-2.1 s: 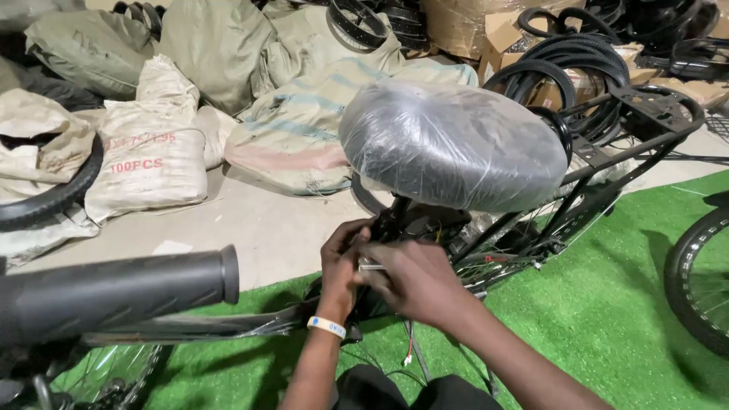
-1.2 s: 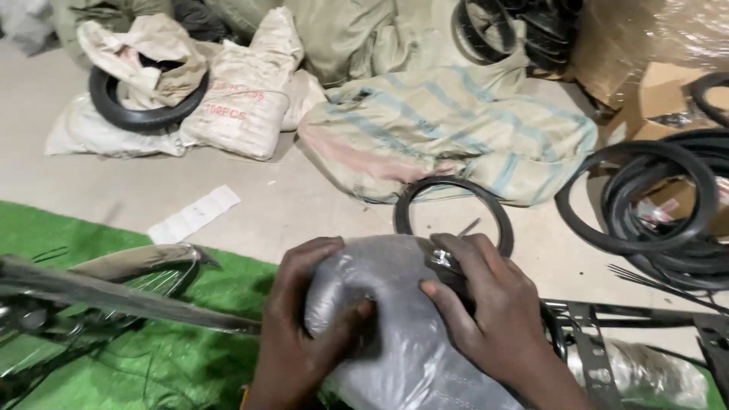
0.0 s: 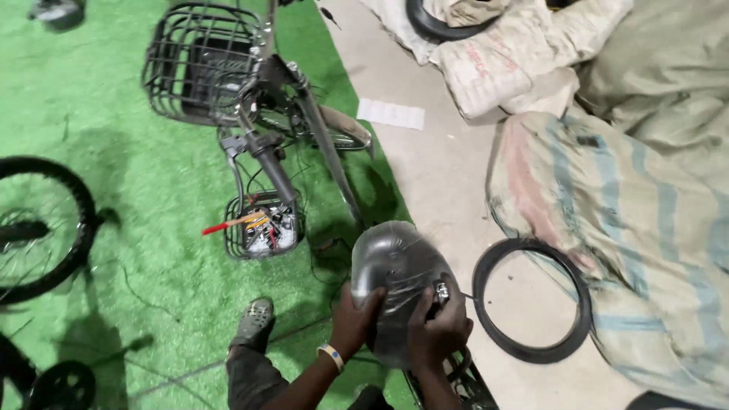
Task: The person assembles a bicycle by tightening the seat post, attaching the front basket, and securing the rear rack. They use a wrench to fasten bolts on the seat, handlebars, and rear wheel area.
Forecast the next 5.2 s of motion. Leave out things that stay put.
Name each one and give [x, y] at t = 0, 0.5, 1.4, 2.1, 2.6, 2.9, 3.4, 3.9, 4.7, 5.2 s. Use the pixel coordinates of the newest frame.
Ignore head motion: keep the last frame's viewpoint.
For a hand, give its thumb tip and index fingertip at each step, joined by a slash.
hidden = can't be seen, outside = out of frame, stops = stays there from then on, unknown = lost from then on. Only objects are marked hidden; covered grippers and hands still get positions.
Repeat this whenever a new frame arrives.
folding hex key multi-tool: [441, 292] [439, 299] [311, 345] [340, 296] [328, 279] [331, 271] [333, 270] [339, 271] [348, 274] [349, 274]
left hand: [382, 291]/[367, 291] [373, 305]/[371, 309] [331, 312]/[346, 286] [366, 261]/[378, 255] [366, 263]/[384, 256] [357, 256]/[370, 258] [358, 257]/[368, 258] [358, 258]/[367, 258] [363, 259]/[365, 261] [364, 259]/[369, 262]
right hand: [430, 290]/[445, 275] [427, 300]/[443, 283] [308, 328]/[310, 343] [340, 285]/[331, 288] [327, 272]/[338, 272] [329, 263]/[342, 264] [333, 266]/[344, 265] [337, 268]/[348, 266] [344, 271]/[358, 267] [336, 270]/[352, 282]

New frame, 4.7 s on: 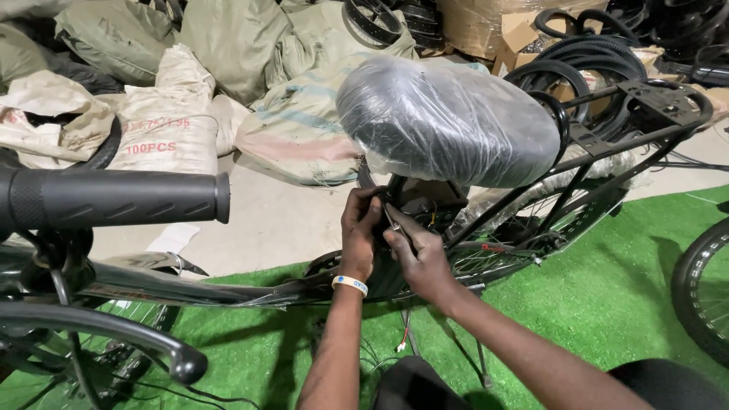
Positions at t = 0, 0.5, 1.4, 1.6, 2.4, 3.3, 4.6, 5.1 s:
plastic-wrapped bicycle saddle: [448, 122] [448, 122] [448, 122] [448, 122] [454, 118] [451, 87] [447, 86] [442, 89]
folding hex key multi-tool: [395, 227] [394, 229] hidden hidden [399, 6] [384, 1] outside [370, 3]
left hand: [375, 197]/[378, 195] [375, 196]/[381, 193] [361, 217]/[362, 205] [356, 227]/[354, 215] [430, 13]/[382, 99] outside/[443, 56] [425, 49]/[437, 80] [419, 79]/[442, 101]
right hand: [389, 232]/[385, 208] [386, 240]/[403, 241] [388, 210]/[381, 198] [363, 228]/[349, 219] [394, 5]/[405, 20] [410, 15]/[383, 26] outside/[354, 31] [404, 12]/[348, 38]

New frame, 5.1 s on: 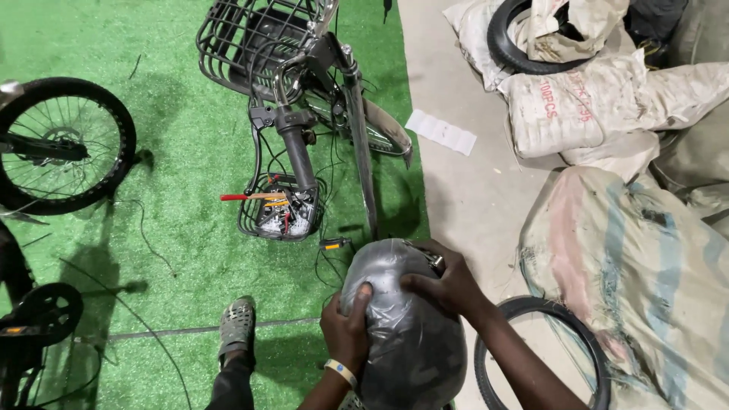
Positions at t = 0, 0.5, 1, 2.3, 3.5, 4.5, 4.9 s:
folding hex key multi-tool: [435, 262] [442, 264] [481, 408] [301, 331] [311, 314] [335, 289] [345, 279]
left hand: [365, 289]/[363, 308] [351, 291]/[340, 321] [330, 265]/[324, 268] [393, 228]/[376, 256] [372, 269]/[385, 275] stops
right hand: [400, 281]/[406, 245] [439, 251]/[435, 267] [496, 367]/[490, 370] [309, 318]/[308, 316] [313, 308]/[314, 311] [353, 285]/[371, 286] [343, 265]/[362, 270]

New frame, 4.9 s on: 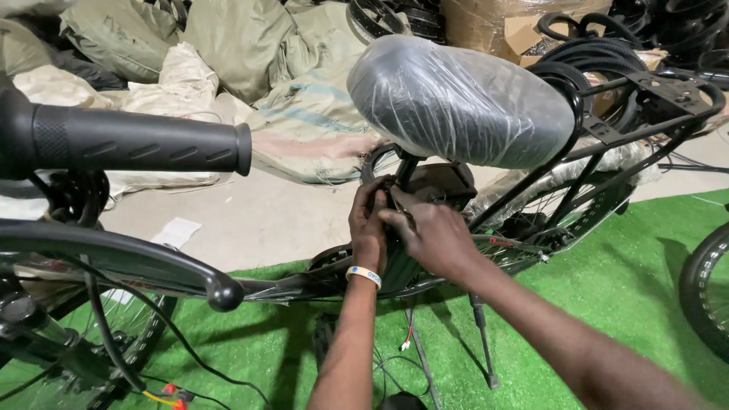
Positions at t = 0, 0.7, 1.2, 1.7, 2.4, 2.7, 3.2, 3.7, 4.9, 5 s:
folding hex key multi-tool: [407, 219] [408, 233] hidden hidden [404, 222] [398, 221] [402, 222] [399, 216] hidden hidden
left hand: [381, 193]/[385, 178] [393, 205]/[384, 182] [387, 200]/[382, 181] [384, 194]/[384, 182] [384, 193]/[385, 185] [380, 192]/[383, 184] [380, 191]/[380, 185] [385, 190]/[385, 186] [388, 199]/[384, 185] [391, 201]/[384, 186]
right hand: [387, 217]/[389, 198] [401, 237]/[403, 212] [405, 232]/[397, 214] [412, 229]/[402, 212] [426, 240]/[405, 209] [415, 227]/[405, 216] [404, 234]/[395, 206] [398, 219]/[392, 202] [411, 232]/[406, 222] [406, 238]/[402, 229]

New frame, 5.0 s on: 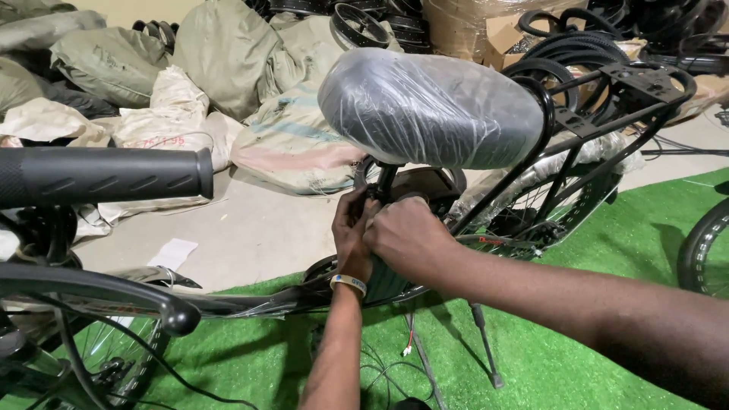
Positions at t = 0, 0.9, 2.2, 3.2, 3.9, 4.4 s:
folding hex key multi-tool: hidden [394, 226] [392, 237] [372, 230] [387, 231] [382, 235]
left hand: [376, 205]/[368, 191] [368, 198]/[365, 190] [375, 206]/[365, 184] [365, 203]/[360, 185] stops
right hand: [392, 240]/[388, 232] [369, 228]/[401, 236] [403, 252]/[390, 231] [395, 233]/[397, 235] [389, 246]/[395, 232] [384, 246]/[384, 225]

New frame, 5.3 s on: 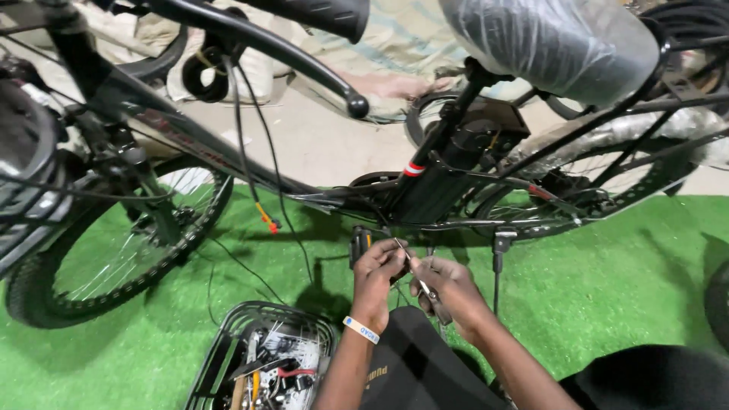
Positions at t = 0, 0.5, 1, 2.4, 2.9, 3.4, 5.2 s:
folding hex key multi-tool: [431, 296] [392, 271] [304, 200] hidden hidden hidden hidden
black wire bicycle basket with lid: [23, 171] [23, 171] [23, 171] outside outside outside outside
left hand: [404, 253]/[406, 245] [363, 268]/[355, 262] [3, 262]/outside outside outside outside outside
right hand: [411, 261]/[409, 276] [381, 267]/[383, 272] [269, 203]/[273, 174] unknown

